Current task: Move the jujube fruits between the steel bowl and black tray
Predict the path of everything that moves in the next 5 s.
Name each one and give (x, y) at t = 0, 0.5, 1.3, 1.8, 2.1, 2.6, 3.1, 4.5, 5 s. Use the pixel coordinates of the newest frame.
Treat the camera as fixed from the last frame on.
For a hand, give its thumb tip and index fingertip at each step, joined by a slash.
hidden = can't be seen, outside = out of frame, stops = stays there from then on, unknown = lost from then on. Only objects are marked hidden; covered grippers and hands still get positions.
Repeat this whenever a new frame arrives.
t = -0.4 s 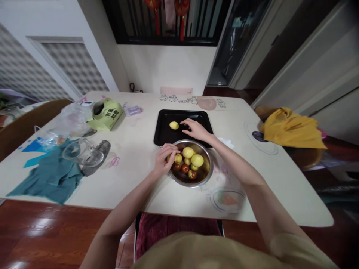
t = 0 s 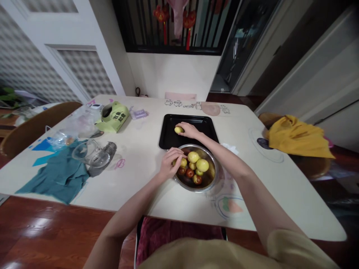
steel bowl: (195, 168) (195, 168) (195, 168) (195, 168) (195, 168) (195, 168) (195, 168) (193, 165) (197, 138)
large yellow fruit: (203, 165) (203, 165) (203, 165) (203, 165) (203, 165) (203, 165) (203, 165) (201, 162) (202, 141)
large yellow fruit: (178, 130) (184, 144) (191, 166) (192, 166) (190, 165) (189, 165) (189, 165) (187, 161) (192, 134)
large pale yellow fruit: (193, 157) (193, 157) (193, 157) (193, 157) (193, 157) (193, 157) (193, 157) (192, 154) (200, 132)
left hand: (182, 157)/(186, 160) (184, 154)/(177, 139) (190, 172)/(193, 163) (191, 173)/(196, 162) (190, 173)/(194, 161) (188, 169)/(190, 159) (174, 146)/(178, 146) (171, 144)/(175, 145) (177, 148)/(176, 136)
right hand: (179, 134)/(175, 128) (184, 150)/(181, 139) (204, 151)/(199, 145) (206, 150)/(201, 145) (205, 150)/(200, 146) (204, 150)/(199, 146) (207, 149)/(205, 146) (203, 156)/(209, 159) (208, 138)/(210, 141)

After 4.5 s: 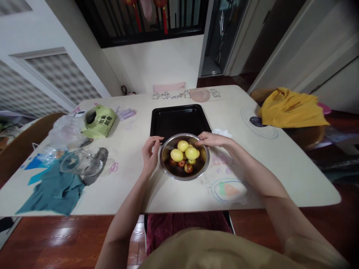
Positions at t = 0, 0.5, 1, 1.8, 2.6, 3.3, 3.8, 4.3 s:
steel bowl: (184, 157) (186, 129) (177, 119) (174, 116) (186, 110) (185, 161) stops
large yellow fruit: (191, 153) (190, 131) (174, 129) (170, 131) stops
large yellow fruit: (177, 155) (178, 126) (164, 125) (157, 132) stops
large pale yellow fruit: (183, 146) (188, 122) (170, 117) (170, 121) (167, 123) stops
left hand: (158, 140)/(164, 140) (165, 143)/(163, 131) (173, 145)/(168, 130) (176, 148)/(176, 136) (175, 149)/(174, 137) (158, 145)/(161, 131) (167, 149)/(173, 141) (169, 150)/(176, 147)
right hand: (194, 146)/(201, 147) (198, 127)/(201, 129) (188, 115)/(188, 119) (186, 111)/(188, 103) (197, 106)/(198, 96) (185, 141)/(183, 143) (183, 129)/(185, 133) (186, 127)/(181, 122)

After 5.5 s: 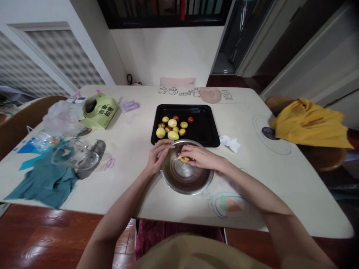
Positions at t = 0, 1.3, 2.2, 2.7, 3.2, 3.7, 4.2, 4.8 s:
dark red jujube: (191, 120) (191, 120) (193, 122) (197, 126) (186, 148) (182, 160) stops
right hand: (186, 162)/(178, 160) (192, 136)/(187, 133) (198, 126)/(190, 117) (194, 131)/(193, 125) (182, 153)/(178, 147) (179, 168)/(175, 162) (180, 165)/(175, 163) (188, 137)/(185, 136)

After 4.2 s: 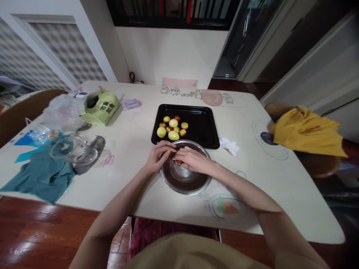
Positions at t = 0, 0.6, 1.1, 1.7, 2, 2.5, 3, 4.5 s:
yellow and red mottled jujube: (183, 132) (183, 132) (183, 132) (191, 136) (193, 133) (191, 157) (195, 169) (193, 166)
left hand: (171, 151)/(177, 152) (170, 151)/(177, 153) (171, 151)/(177, 153) (171, 151)/(176, 153) (171, 151)/(177, 153) (171, 151)/(176, 153) (171, 152)/(176, 153) (157, 126)/(166, 126)
right hand: (180, 165)/(174, 163) (189, 138)/(185, 136) (188, 135)/(181, 132) (189, 140)/(187, 133) (190, 139)/(190, 132) (191, 163)/(184, 158) (195, 173)/(191, 171) (209, 159)/(200, 155)

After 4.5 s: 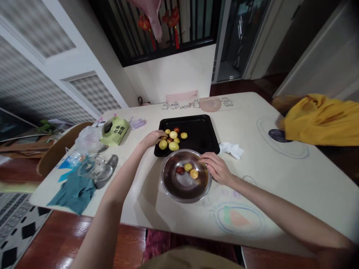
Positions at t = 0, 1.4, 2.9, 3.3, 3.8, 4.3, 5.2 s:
orange-brown jujube: (164, 137) (166, 153) (177, 179) stops
yellow speckled jujube: (184, 135) (184, 135) (184, 135) (184, 137) (192, 142) (187, 182) (188, 182)
left hand: (160, 139)/(168, 139) (167, 156)/(168, 152) (173, 163)/(178, 168) (172, 168)/(176, 175) (172, 169)/(176, 176) (172, 169)/(176, 176) (168, 164)/(175, 165)
right hand: (207, 165)/(198, 163) (206, 165)/(197, 164) (196, 144)/(192, 142) (186, 140)/(180, 135) (191, 147)/(187, 141) (188, 187)/(185, 184) (207, 161)/(197, 164)

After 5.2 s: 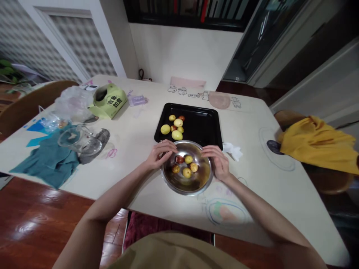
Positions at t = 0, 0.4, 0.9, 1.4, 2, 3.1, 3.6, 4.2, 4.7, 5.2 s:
yellow speckled jujube: (172, 118) (172, 118) (172, 116) (172, 118) (182, 163) (185, 166) stops
yellow-green jujube: (181, 129) (181, 129) (181, 129) (181, 129) (181, 129) (181, 129) (181, 129) (190, 133) (201, 150) hidden
left hand: (172, 152)/(179, 155) (165, 125)/(169, 122) (171, 121)/(174, 117) (173, 123)/(173, 117) (181, 168)/(185, 162) (187, 155)/(186, 156) (180, 155)/(181, 158) stops
right hand: (215, 157)/(201, 158) (212, 161)/(199, 156) (212, 160)/(200, 157) (211, 160)/(199, 157) (211, 160)/(200, 157) (210, 153)/(201, 152) (187, 129)/(180, 127) (188, 136)/(184, 131) (198, 153)/(196, 147) (199, 162)/(188, 159)

